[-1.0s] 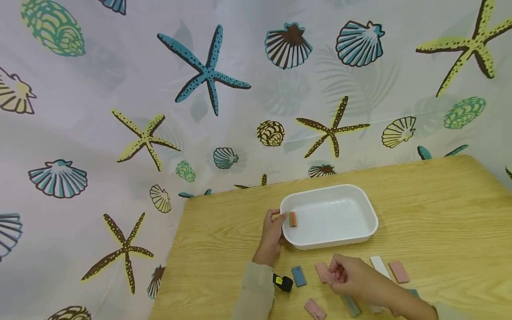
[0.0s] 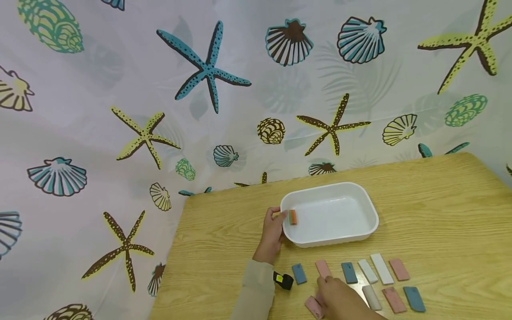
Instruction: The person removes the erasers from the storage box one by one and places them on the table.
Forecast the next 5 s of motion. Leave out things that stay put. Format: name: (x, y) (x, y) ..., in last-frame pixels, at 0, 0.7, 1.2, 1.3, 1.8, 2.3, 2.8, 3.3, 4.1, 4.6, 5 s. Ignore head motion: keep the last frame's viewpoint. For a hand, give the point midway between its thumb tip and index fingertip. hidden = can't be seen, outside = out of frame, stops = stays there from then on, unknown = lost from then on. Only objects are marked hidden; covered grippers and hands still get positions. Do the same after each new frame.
orange and green eraser: (293, 217) (293, 217) (293, 217) (293, 217) (293, 218) (292, 220) (298, 216) (299, 186) (360, 182) (341, 207) (319, 247)
right hand: (320, 295) (311, 260) (304, 213) (302, 213) (295, 210) (292, 211) (296, 211) (298, 182) (351, 177) (336, 201) (317, 238)

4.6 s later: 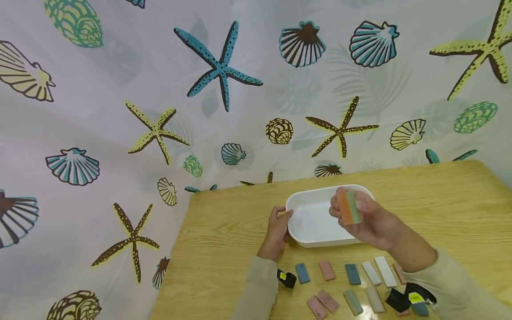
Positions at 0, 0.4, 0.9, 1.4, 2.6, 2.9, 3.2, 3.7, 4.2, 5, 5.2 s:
orange and green eraser: (350, 207) (326, 246) hidden hidden (295, 309) stops
left hand: (290, 206) (290, 206) (290, 206) (291, 207) (285, 206) (276, 209) (275, 226) (275, 250) (290, 263) (303, 268) (306, 267)
right hand: (344, 201) (324, 237) (305, 300) (291, 304) (305, 276) (344, 246) (374, 240) (406, 255) (406, 268) (397, 267) (395, 267)

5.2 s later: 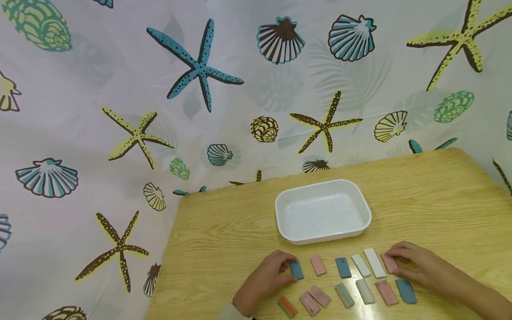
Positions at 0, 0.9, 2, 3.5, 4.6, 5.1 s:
small blue eraser: (296, 269) (309, 265) (318, 266) stops
salmon pink eraser: (318, 265) (320, 265) (327, 266) stops
short white eraser: (361, 266) (358, 265) (348, 266) stops
long white eraser: (374, 262) (367, 263) (356, 264) stops
wide pink eraser: (390, 262) (378, 264) (367, 264) stops
left hand: (296, 264) (310, 260) (317, 261) (269, 278) (292, 297) (299, 296)
right hand: (382, 258) (370, 259) (360, 261) (407, 275) (397, 285) (393, 287)

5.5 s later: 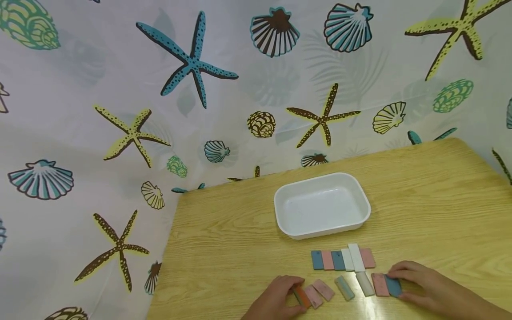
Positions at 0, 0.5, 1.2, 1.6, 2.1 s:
pink eraser: (324, 290) (338, 289) (345, 288) (345, 285) hidden
orange and green eraser: (301, 296) (316, 293) (323, 286) (322, 281) hidden
speckled pink eraser: (314, 297) (327, 293) (334, 290) (334, 287) hidden
grey-green eraser: (345, 287) (348, 287) (356, 288) (356, 286) hidden
left hand: (305, 288) (319, 285) (324, 279) (325, 275) unknown

